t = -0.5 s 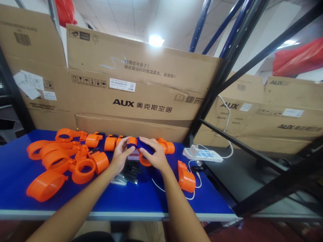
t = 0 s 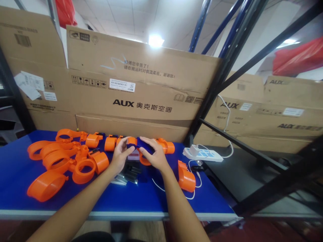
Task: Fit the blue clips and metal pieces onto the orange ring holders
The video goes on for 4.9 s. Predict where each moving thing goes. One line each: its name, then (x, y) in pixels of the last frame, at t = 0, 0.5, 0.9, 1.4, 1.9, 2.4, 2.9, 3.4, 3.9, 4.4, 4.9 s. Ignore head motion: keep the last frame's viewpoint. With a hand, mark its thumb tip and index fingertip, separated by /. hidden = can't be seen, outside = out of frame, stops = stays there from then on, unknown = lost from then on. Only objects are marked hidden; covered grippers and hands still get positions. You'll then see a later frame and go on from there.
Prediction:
orange ring holder: (140, 151) (135, 145) (135, 143) (135, 143) (133, 143) (142, 154) (134, 141) (138, 138) (124, 148) (106, 164) (104, 163)
orange ring holder: (83, 167) (83, 167) (83, 167) (83, 167) (83, 167) (83, 167) (83, 167) (83, 167) (85, 167) (76, 162) (65, 147)
left hand: (134, 147)/(130, 137) (135, 149)/(129, 138) (135, 147)/(127, 140) (135, 146)/(128, 140) (133, 145)/(127, 138) (138, 153)/(138, 145) (129, 142)/(126, 143) (127, 144)/(130, 139) (91, 173)/(91, 152) (81, 167)/(79, 150) (68, 156)/(53, 139)
right hand: (140, 148)/(141, 137) (138, 154)/(141, 139) (137, 154)/(139, 140) (137, 154)/(139, 140) (136, 154)/(140, 138) (149, 141)/(147, 148) (145, 144)/(142, 136) (154, 137)/(148, 144) (132, 144)/(130, 152) (111, 167)/(110, 175) (107, 175)/(105, 180)

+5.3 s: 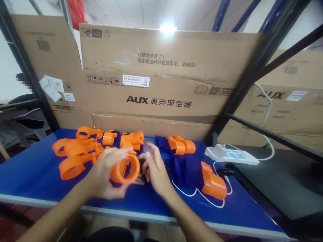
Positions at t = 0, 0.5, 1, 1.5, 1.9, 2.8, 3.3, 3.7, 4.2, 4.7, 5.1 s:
orange ring holder: (122, 165) (122, 165) (122, 165) (122, 165) (115, 163) (115, 166) stops
orange ring holder: (127, 161) (157, 156) (147, 153) (151, 143) (140, 147) (146, 159) (147, 161) (147, 162) (148, 163) (149, 164) (147, 159)
silver metal strip: hidden hidden hidden (135, 180) (136, 177) (166, 140) (166, 140) (165, 141) (166, 140) (163, 141) (158, 137)
left hand: (124, 178)/(127, 154) (158, 148)/(148, 129) (145, 137)/(147, 141) (149, 128)/(149, 131) (138, 130)/(139, 134) (148, 139)/(146, 142) (149, 141)/(148, 144) (150, 141)/(148, 150) (150, 142)/(149, 150) (151, 144)/(152, 145) (147, 141)/(147, 143)
right hand: (146, 151)/(145, 144) (162, 136)/(160, 137) (162, 142)/(157, 145) (140, 183)/(140, 179) (141, 175)/(141, 176) (166, 140)/(165, 138) (165, 141)/(164, 139) (165, 142)/(164, 140) (165, 142)/(164, 140) (163, 143)/(161, 140) (167, 142)/(165, 136)

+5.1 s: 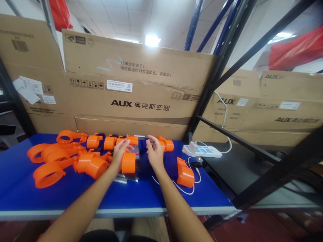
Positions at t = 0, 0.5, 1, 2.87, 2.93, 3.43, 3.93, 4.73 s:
orange ring holder: (129, 157) (129, 157) (132, 159) hidden (124, 154) (130, 160) (134, 162) (122, 153)
silver metal strip: (140, 136) (139, 137) (136, 137) hidden (124, 133) (133, 137) (137, 140) hidden
small black piece: hidden hidden hidden (138, 166) (138, 163) (141, 142) (139, 143) (126, 137)
right hand: (147, 140)/(147, 136) (146, 142)/(144, 139) (143, 143)/(141, 140) (139, 165)/(141, 165) (140, 162)/(141, 161) (142, 146)/(142, 142) (142, 147)/(140, 140) (144, 154)/(142, 148)

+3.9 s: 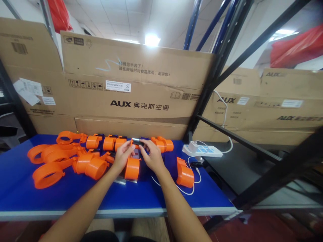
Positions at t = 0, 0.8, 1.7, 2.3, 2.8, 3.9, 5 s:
orange ring holder: (133, 163) (121, 154) (124, 157) (128, 160) (133, 161) (130, 162) (134, 163)
small black piece: (138, 143) (125, 137) (128, 137) (133, 139) (135, 140) (134, 140) (137, 139)
blue clip: hidden hidden (144, 152) (144, 143) stops
left hand: (134, 145)/(135, 143) (120, 137)/(124, 142) (124, 138)/(125, 146) (130, 141)/(130, 145) (132, 143)/(131, 144) (132, 144)/(132, 143) (134, 143)/(139, 146)
right hand: (141, 147)/(139, 140) (143, 154)/(141, 148) (144, 158)/(142, 153) (142, 145)/(143, 138) (143, 145)/(141, 136) (140, 148)/(141, 135) (146, 141)/(142, 135)

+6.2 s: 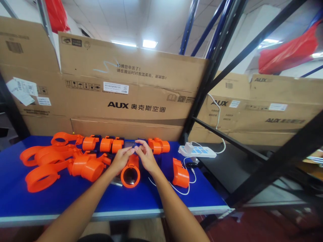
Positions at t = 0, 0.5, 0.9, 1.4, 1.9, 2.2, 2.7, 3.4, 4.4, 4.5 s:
orange ring holder: (131, 170) (126, 162) (129, 162) (129, 163) (133, 162) (133, 159) (134, 156) (133, 150) (138, 152) (137, 156)
blue clip: (131, 145) (124, 141) (125, 140) (125, 140) (125, 142) (125, 141) hidden hidden hidden hidden
blue clip: hidden hidden hidden (149, 145) (142, 142) (139, 142) (135, 145) (138, 147) (135, 141) (137, 140)
left hand: (135, 149)/(136, 150) (122, 139)/(129, 144) (123, 139)/(131, 146) (125, 139)/(131, 146) (127, 142)/(130, 141) (126, 142)/(128, 140) (131, 145)/(129, 139) (128, 146)/(127, 136) (128, 145)/(129, 137) (130, 147)/(131, 140)
right hand: (136, 146)/(135, 141) (146, 144)/(144, 143) unknown

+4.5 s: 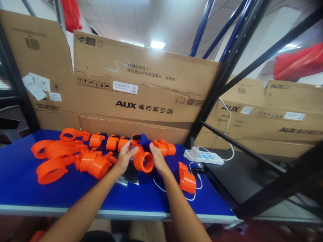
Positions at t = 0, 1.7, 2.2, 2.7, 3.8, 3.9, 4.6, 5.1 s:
orange ring holder: (143, 157) (139, 147) (125, 166) (122, 167) (105, 172) (108, 172) (93, 165) hidden
bunch of orange ring holders: (58, 159) (64, 154) (65, 157) (65, 159) (99, 138) (103, 139) (121, 144) (118, 145)
left hand: (138, 147)/(138, 141) (65, 163)/(72, 142) (65, 164)/(75, 151) (63, 159)/(71, 154) (82, 141)/(98, 131) (85, 142)/(101, 131) (105, 146)/(120, 138) (104, 146)/(118, 139)
right hand: (150, 143)/(145, 151) (142, 145)/(140, 140) (126, 161)/(126, 158) (125, 161)/(124, 161) (106, 163)/(106, 164) (109, 164)/(107, 166) (101, 155)/(99, 159) unknown

